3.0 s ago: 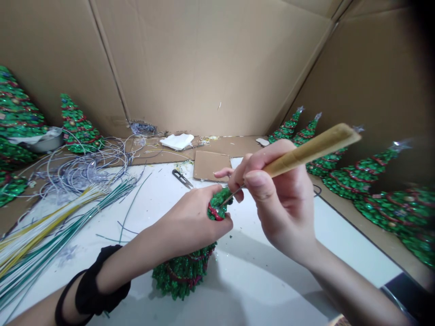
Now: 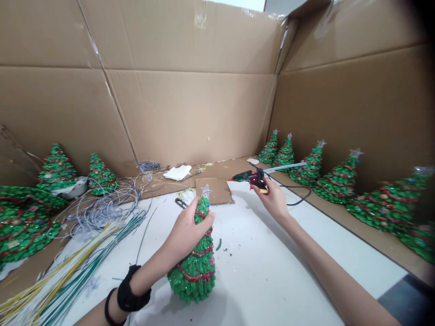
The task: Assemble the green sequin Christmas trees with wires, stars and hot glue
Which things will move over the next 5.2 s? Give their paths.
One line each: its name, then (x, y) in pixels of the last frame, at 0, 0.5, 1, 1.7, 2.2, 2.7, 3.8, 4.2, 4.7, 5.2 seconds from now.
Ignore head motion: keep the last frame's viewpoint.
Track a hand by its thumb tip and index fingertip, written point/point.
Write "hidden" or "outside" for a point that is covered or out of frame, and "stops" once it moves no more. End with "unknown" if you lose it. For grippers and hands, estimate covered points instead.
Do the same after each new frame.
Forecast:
green sequin Christmas tree with star: (195, 255) (195, 256) (196, 256) (200, 258) (200, 258) (204, 258) stops
wooden-handled awl: (262, 190) (256, 195) (285, 218) (277, 225) (277, 227) (285, 225) (286, 222) (285, 222) stops
black hot glue gun with orange nozzle: (251, 178) (245, 184) (247, 190) (221, 194) stops
left hand: (212, 211)/(203, 196) (213, 212)/(205, 196) (213, 209)/(203, 195) (214, 212)/(202, 197) (213, 212)/(206, 199) (213, 215)/(205, 205) (216, 215)/(208, 205) (217, 216)/(211, 207) stops
right hand: (252, 187)/(256, 181) (249, 189)/(252, 185) (257, 198)/(264, 196) (252, 208)/(255, 212) (252, 209)/(249, 207) (257, 208)/(253, 205) (257, 206)/(254, 206) (256, 207)/(254, 206) (256, 207)/(255, 205) (256, 208)/(256, 209)

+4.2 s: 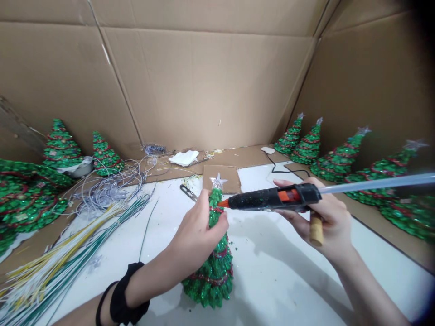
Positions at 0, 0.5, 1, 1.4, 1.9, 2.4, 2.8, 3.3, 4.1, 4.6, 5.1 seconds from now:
green sequin Christmas tree with star: (210, 255) (210, 255) (211, 256) (210, 256) (210, 255) (210, 256) (210, 256) (210, 256) (210, 256) (210, 256) (199, 241)
wooden-handled awl: (316, 226) (319, 224) (314, 223) (316, 223) (320, 223) (317, 225) (319, 224) (317, 227) (324, 228) (314, 229) (278, 184)
black hot glue gun with orange nozzle: (277, 197) (280, 196) (275, 197) (276, 196) (282, 195) (280, 197) (281, 196) (281, 199) (292, 198) (280, 201) (270, 170)
left hand: (225, 210)/(219, 198) (225, 211)/(220, 197) (226, 212)/(220, 198) (226, 212)/(221, 199) (226, 212)/(221, 201) (225, 211)/(219, 205) (226, 212)/(221, 206) (226, 212)/(220, 205) (226, 213)/(220, 204) (225, 213)/(220, 203) (214, 220)/(217, 208)
right hand: (275, 204)/(273, 202) (276, 204)/(275, 201) (276, 204)/(275, 206) (277, 205)/(275, 204) (277, 204)/(276, 202) (277, 205)/(274, 198) (275, 204)/(273, 195) (276, 204)/(274, 197) (282, 206)/(280, 197) (276, 207)/(275, 198) (272, 180)/(273, 185)

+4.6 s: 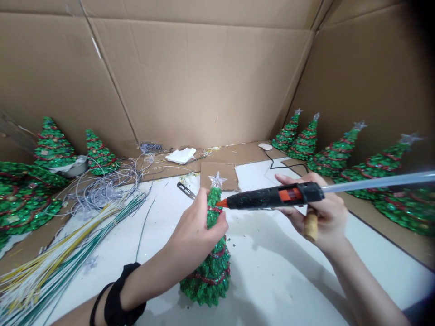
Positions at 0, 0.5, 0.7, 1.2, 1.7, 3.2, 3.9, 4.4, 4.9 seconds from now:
green sequin Christmas tree with star: (207, 254) (196, 239) (203, 233) (208, 235) (179, 232) (138, 225) (140, 224) stops
wooden-handled awl: (311, 224) (275, 180) (266, 187) (260, 184) (201, 185) hidden hidden (193, 166) (179, 185)
black hot glue gun with orange nozzle: (277, 197) (266, 166) (258, 175) (250, 178) (247, 180) stops
left hand: (222, 210)/(217, 201) (211, 218)/(214, 205) (223, 221)/(216, 200) (229, 225)/(218, 205) (200, 220)/(196, 205) (161, 219)/(162, 204) (164, 218)/(165, 203) (163, 218)/(164, 205) (166, 217)/(170, 202)
right hand: (273, 203)/(272, 194) (269, 176)/(270, 181) (263, 185)/(263, 186) (256, 176)/(256, 171) (200, 182)/(196, 181) (193, 188)/(191, 180) (192, 189)/(190, 178) (187, 168)/(183, 169) (158, 190)/(164, 198)

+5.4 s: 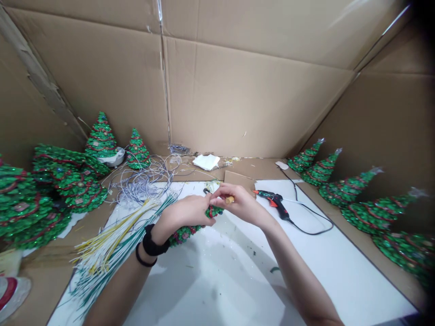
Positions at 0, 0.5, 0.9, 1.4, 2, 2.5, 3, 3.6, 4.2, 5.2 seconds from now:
green sequin Christmas tree with star: (190, 225) (191, 225) (190, 225) (182, 219) (182, 221) stops
wooden-handled awl: (229, 199) (229, 198) (226, 199) (223, 235) (212, 223) (209, 263) (210, 226) (209, 248) (222, 198) (218, 194)
left hand: (212, 221)/(212, 209) (213, 221)/(210, 211) (214, 221)/(210, 210) (204, 212)/(198, 202) (205, 213)/(198, 203) (204, 213)/(198, 202) (205, 213)/(199, 202) (204, 213)/(198, 202) (207, 215)/(206, 203) (207, 214)/(207, 203)
right hand: (212, 201)/(213, 205) (211, 198)/(212, 204) (209, 198)/(219, 202) (214, 231)/(206, 220) (200, 224)/(203, 209) (194, 261)/(194, 237) (197, 225)/(202, 210) (193, 252)/(195, 228) (204, 193)/(205, 201) (203, 191)/(204, 195)

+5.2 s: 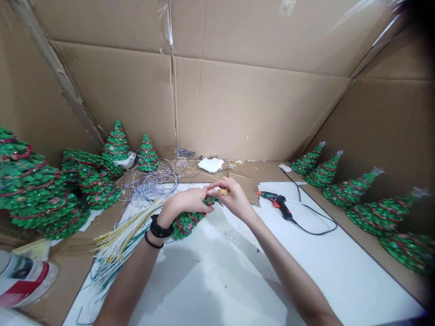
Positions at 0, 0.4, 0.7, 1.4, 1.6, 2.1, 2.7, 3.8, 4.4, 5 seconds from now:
green sequin Christmas tree with star: (190, 218) (191, 218) (191, 217) (201, 212) (207, 213) (213, 216) (215, 218) (214, 218) (212, 220) (207, 222)
wooden-handled awl: (222, 192) (222, 190) (240, 183) (256, 184) (259, 173) (278, 168) (279, 174) (279, 177) (280, 185) (273, 194)
left hand: (212, 210)/(212, 200) (213, 209)/(211, 200) (213, 206)/(211, 200) (221, 206)/(218, 202) (228, 203)/(221, 202) (227, 190)/(221, 187) (230, 195)/(226, 198) (228, 194)/(222, 196) (227, 195)/(221, 194) (224, 192)/(220, 193)
right hand: (209, 189)/(210, 193) (210, 188)/(210, 189) (228, 179)/(238, 180) (238, 182)/(237, 186) (245, 170)/(243, 170) (266, 173)/(257, 180) (261, 177)/(255, 181) (255, 181)/(250, 184) (252, 183)/(248, 184) (241, 190)/(238, 190)

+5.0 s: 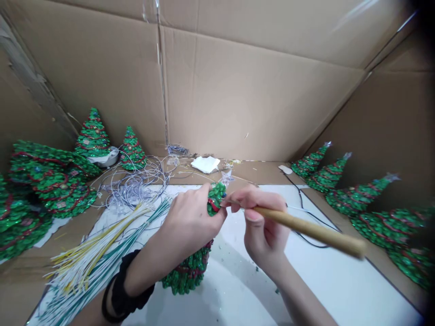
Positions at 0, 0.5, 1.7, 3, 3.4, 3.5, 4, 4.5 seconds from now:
green sequin Christmas tree with star: (194, 246) (185, 250) (206, 184) (340, 168) (370, 175) (353, 177) (362, 184) (291, 167)
wooden-handled awl: (296, 224) (268, 282) (309, 194) outside outside outside outside (260, 215)
left hand: (219, 204)/(213, 205) (212, 201)/(207, 204) (173, 154)/(177, 155) (215, 110)/(214, 105) (261, 137)/(240, 152) (253, 138)/(233, 154) (246, 146)/(229, 161) (226, 158)/(220, 139)
right hand: (244, 210)/(239, 210) (238, 247)/(222, 252) (287, 178)/(286, 183) (398, 175)/(413, 180) (414, 188)/(427, 184) (401, 190)/(409, 185) (404, 193)/(422, 190) (319, 170)/(299, 164)

